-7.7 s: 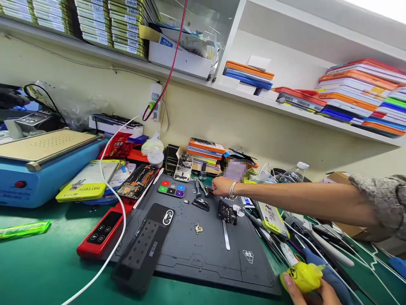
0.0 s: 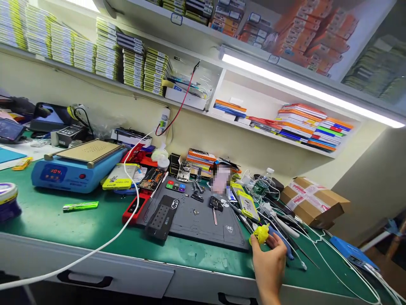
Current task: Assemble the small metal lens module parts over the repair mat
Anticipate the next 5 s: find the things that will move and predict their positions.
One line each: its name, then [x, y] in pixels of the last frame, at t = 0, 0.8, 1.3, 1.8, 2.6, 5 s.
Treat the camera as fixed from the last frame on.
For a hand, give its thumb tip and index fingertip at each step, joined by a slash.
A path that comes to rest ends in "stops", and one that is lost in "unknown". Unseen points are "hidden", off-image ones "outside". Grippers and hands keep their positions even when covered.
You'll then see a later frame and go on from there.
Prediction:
black smartphone: [162, 218] [160, 211] [159, 224] [158, 240] [154, 229] [151, 226]

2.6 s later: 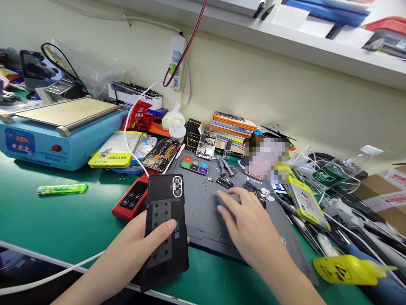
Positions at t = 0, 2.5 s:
left hand: [180, 214]/[180, 216] [166, 206]/[156, 191]
right hand: [225, 204]/[220, 194] [223, 209]/[217, 215]

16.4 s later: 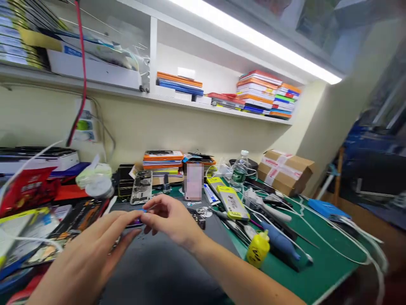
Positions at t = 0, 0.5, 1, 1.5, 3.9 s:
small circuit board with metal parts: [136, 222] [136, 229] [136, 236] [137, 237] [132, 246]
left hand: [136, 240]/[139, 217] [127, 237]/[135, 226] [127, 243]/[133, 232] [128, 244]/[132, 233] [127, 247]/[129, 247]
right hand: [134, 221]/[143, 214] [144, 232]/[144, 216] [148, 243]/[140, 241] [150, 240]/[144, 239] [144, 245]/[141, 243]

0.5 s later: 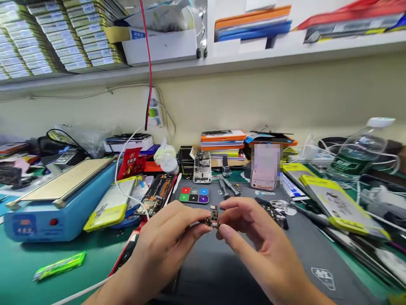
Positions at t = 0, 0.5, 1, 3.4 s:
small circuit board with metal parts: [213, 218] [215, 227] [216, 228] [214, 239]
left hand: [205, 224]/[212, 215] [206, 232]/[211, 221] [209, 234]/[211, 222] [209, 239]/[211, 238]
right hand: [221, 223]/[220, 206] [228, 238]/[222, 236] [229, 234]/[225, 234] [226, 241]/[224, 239]

